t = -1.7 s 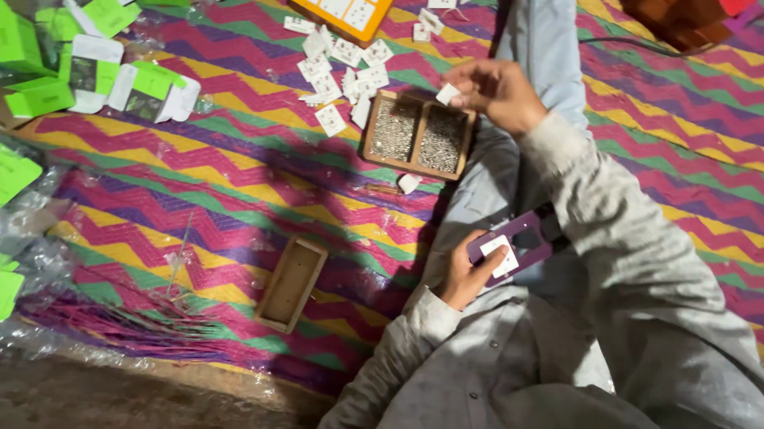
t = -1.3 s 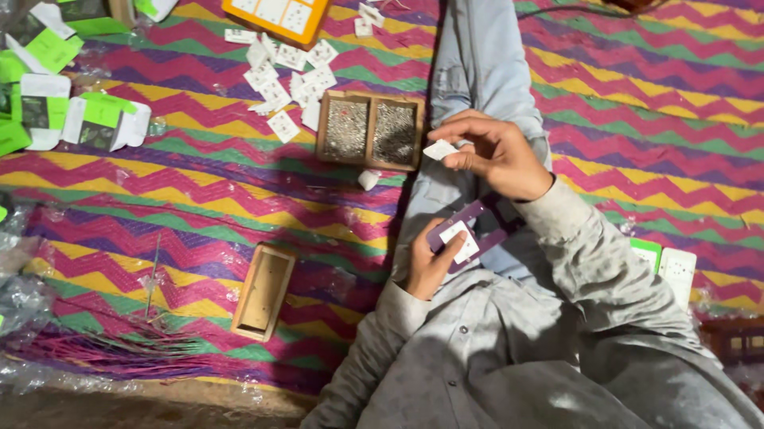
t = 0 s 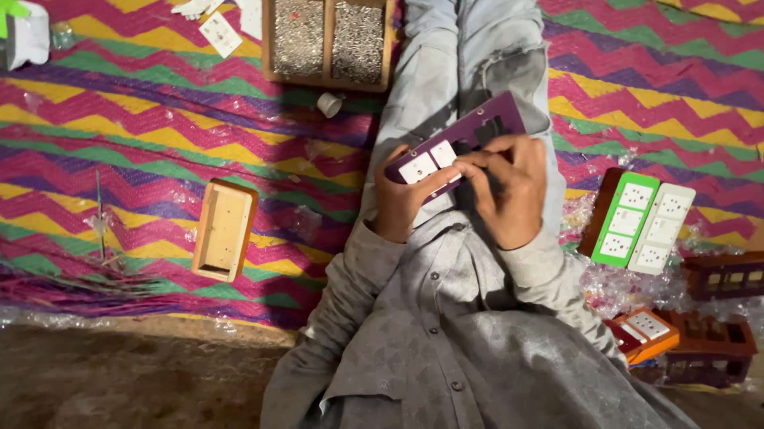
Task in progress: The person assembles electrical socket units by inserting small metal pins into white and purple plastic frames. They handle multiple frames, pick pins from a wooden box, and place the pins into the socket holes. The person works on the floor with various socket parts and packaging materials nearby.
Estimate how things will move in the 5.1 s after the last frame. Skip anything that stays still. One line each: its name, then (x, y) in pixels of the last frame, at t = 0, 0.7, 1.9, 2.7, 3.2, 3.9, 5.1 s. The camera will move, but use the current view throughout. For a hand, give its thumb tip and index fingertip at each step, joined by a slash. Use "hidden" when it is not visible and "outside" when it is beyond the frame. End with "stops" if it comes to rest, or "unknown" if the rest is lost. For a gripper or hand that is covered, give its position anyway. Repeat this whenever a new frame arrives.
purple plastic socket frame: (456, 145) (426, 157) (449, 147) (458, 154) (465, 150) (456, 145) (457, 148)
small white switch module: (443, 155) (436, 153) (441, 157) (446, 168) (457, 162) stops
left hand: (453, 172)/(438, 161) (450, 168)/(430, 159) (443, 168)/(425, 149) (451, 176)/(426, 162) (461, 174)/(442, 166) (455, 173)/(440, 164) (457, 179)/(434, 166)
right hand: (464, 164)/(464, 157) (347, 48)/(349, 40) (589, 102)/(597, 106) (570, 128)/(580, 126) (620, 117)/(612, 122) (458, 163)/(462, 154) (459, 163)/(460, 152)

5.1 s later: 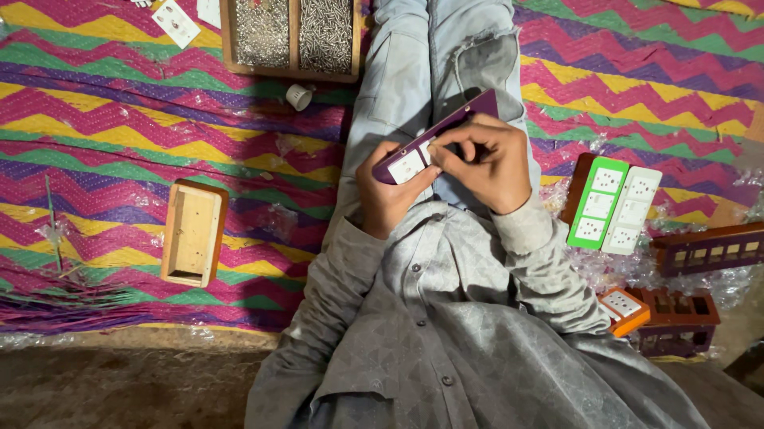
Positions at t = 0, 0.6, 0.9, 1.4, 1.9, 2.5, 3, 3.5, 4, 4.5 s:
purple plastic socket frame: (434, 137) (433, 137) (430, 134) (458, 152) (456, 163) (439, 170) (356, 134) (240, 138) (236, 135) (301, 129)
small white switch module: (429, 151) (429, 152) (425, 151) (445, 157) (435, 169) (422, 173) (336, 159) (256, 152) (253, 149) (312, 146)
left hand: (435, 169)/(412, 157) (437, 165)/(409, 156) (431, 166)/(408, 158) (446, 199)/(417, 142) (433, 198)/(429, 149) (430, 198)/(411, 155) (364, 191)/(321, 146) (216, 180)/(255, 137) (208, 171)/(259, 128) (268, 162)/(313, 128)
right hand: (437, 153)/(437, 141) (433, 144)/(492, 67) (428, 145)/(477, 81) (515, 117)/(500, 112) (502, 129)/(485, 123) (496, 128)/(483, 127) (416, 71)/(395, 71) (264, 36)/(264, 32) (243, 17)/(244, 17) (356, 140)/(353, 131)

